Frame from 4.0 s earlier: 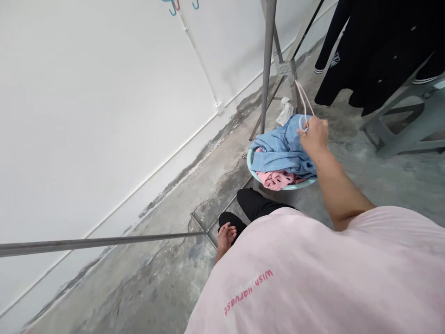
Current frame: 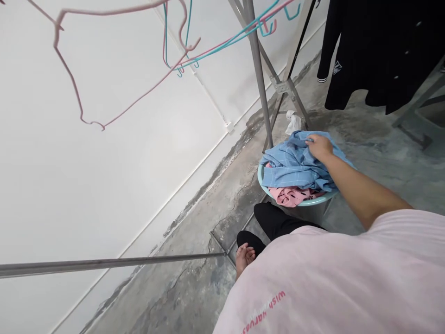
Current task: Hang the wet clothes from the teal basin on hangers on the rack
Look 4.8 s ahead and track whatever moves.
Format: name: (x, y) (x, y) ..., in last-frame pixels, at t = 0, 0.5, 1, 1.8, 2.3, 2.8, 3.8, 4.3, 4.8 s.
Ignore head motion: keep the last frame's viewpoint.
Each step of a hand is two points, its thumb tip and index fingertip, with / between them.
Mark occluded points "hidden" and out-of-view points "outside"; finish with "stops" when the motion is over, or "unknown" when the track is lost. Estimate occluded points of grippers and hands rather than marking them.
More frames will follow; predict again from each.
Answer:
blue checked shirt: (298, 164) (298, 167) (299, 172) (292, 179) (288, 179) (276, 186) (287, 191) (292, 194) (293, 199)
left hand: (247, 245)/(246, 245) (249, 209)/(246, 207) (272, 165)/(271, 172) (263, 169)/(262, 178) (259, 184)/(260, 182) (208, 189)/(207, 190) (238, 208)/(241, 208) (241, 211)/(246, 208) (244, 217)/(250, 213)

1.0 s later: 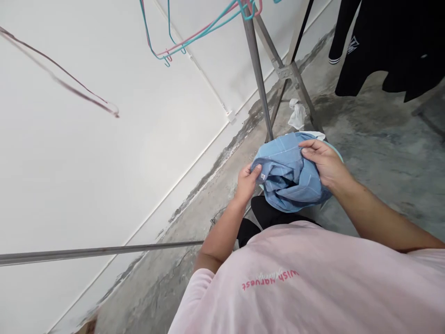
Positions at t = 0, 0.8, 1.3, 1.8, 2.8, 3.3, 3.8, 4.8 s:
pale pink hanger: (56, 71) (56, 71) (56, 71) (56, 71) (56, 71) (56, 71) (56, 71) (214, 145)
blue checked shirt: (291, 173) (284, 180) (278, 180) (267, 186) (280, 190) (284, 192) (284, 198) (283, 200)
left hand: (262, 165)/(263, 171) (253, 170)/(253, 178) (251, 182)/(253, 180) (200, 187)/(199, 188) (229, 206)/(234, 205) (232, 209)/(239, 205) (234, 215)/(242, 210) (234, 217)/(239, 212)
right hand: (306, 150)/(307, 145) (280, 170)/(274, 171) (280, 202)/(271, 204) (270, 181)/(273, 178) unknown

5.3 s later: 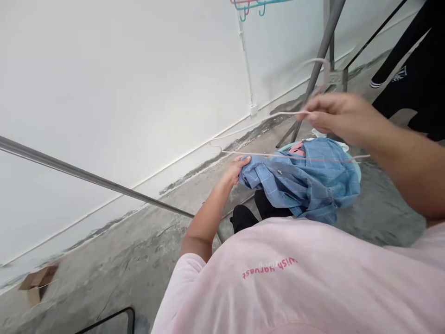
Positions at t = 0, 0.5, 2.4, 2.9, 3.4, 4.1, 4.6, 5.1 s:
pale pink hanger: (292, 132) (342, 163) (307, 118) (318, 130) (301, 166) (283, 149) (277, 157) (271, 149)
blue checked shirt: (310, 178) (312, 171) (304, 163) (304, 163) (302, 164) (296, 163) (299, 160) (294, 158)
right hand: (302, 118)/(298, 118) (373, 155)/(366, 163) (360, 154)/(374, 146) unknown

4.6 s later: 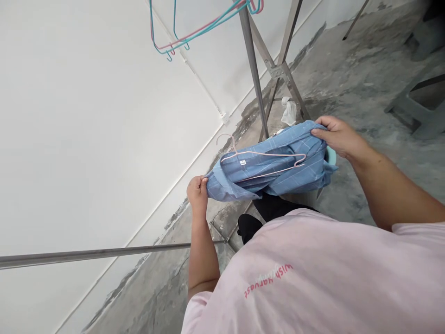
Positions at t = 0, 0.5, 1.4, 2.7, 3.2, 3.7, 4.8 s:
pale pink hanger: (252, 165) (243, 160) (240, 153) (123, 181) (127, 201) (130, 220) (117, 259)
blue checked shirt: (270, 164) (264, 165) (270, 159) (184, 163) (184, 190) (184, 212) (165, 254)
left hand: (204, 178)/(208, 180) (194, 178)/(198, 180) (197, 175)/(201, 177) (118, 228)/(126, 232) unknown
right hand: (305, 129)/(308, 132) (303, 152)/(313, 142) unknown

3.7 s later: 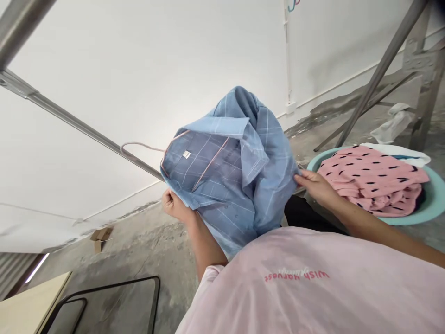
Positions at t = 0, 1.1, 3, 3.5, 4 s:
pale pink hanger: (189, 156) (176, 178) (229, 184) (234, 151) hidden
blue checked shirt: (233, 172) (209, 195) (242, 195) (263, 185) (234, 173)
left hand: (172, 190)/(178, 192) (144, 219)/(150, 219) (206, 175)/(210, 174) (258, 231)/(247, 187) (251, 217)/(242, 195)

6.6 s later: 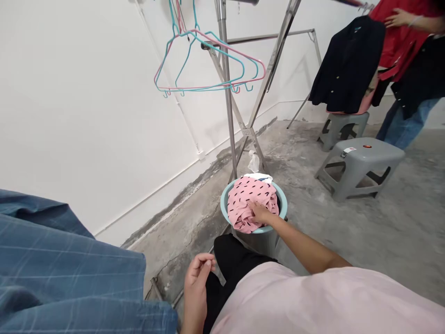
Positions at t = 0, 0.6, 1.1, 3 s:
pink garment with black dashes: (250, 202) (249, 201) (245, 218) (245, 220)
left hand: (212, 257)/(212, 258) (217, 253)/(217, 252) (220, 223)/(226, 223) (206, 236)/(200, 232)
right hand: (248, 216)/(248, 204) (251, 181)/(254, 184) (220, 239)/(213, 231) (248, 206)/(253, 203)

